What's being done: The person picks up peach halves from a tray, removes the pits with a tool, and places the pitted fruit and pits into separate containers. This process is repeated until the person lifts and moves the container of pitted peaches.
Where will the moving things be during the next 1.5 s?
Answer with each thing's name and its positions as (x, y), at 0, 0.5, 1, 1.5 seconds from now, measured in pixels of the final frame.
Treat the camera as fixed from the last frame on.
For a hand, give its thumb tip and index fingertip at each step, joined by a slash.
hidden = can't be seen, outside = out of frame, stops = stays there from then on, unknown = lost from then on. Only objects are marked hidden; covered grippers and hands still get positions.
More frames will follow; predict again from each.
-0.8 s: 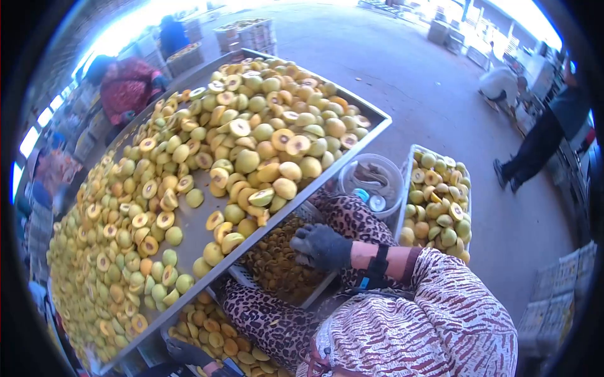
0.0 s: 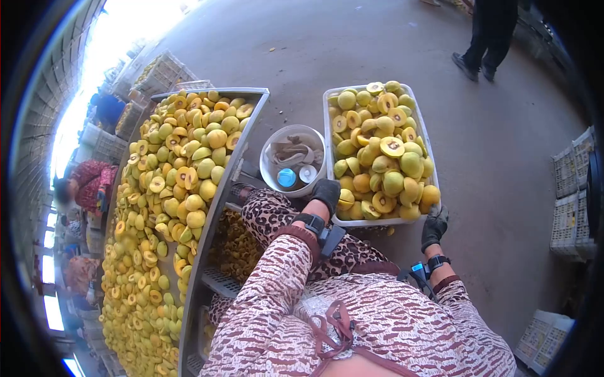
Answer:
white plastic bin of peach halves: (380, 154) (379, 151) (381, 133) (384, 118)
left hand: (334, 191)/(333, 190) (329, 195)/(326, 206) (343, 174)/(342, 186) (357, 143)/(362, 146)
right hand: (437, 205)/(442, 205) (434, 208)/(434, 206) (442, 174)/(442, 173) (447, 132)/(448, 136)

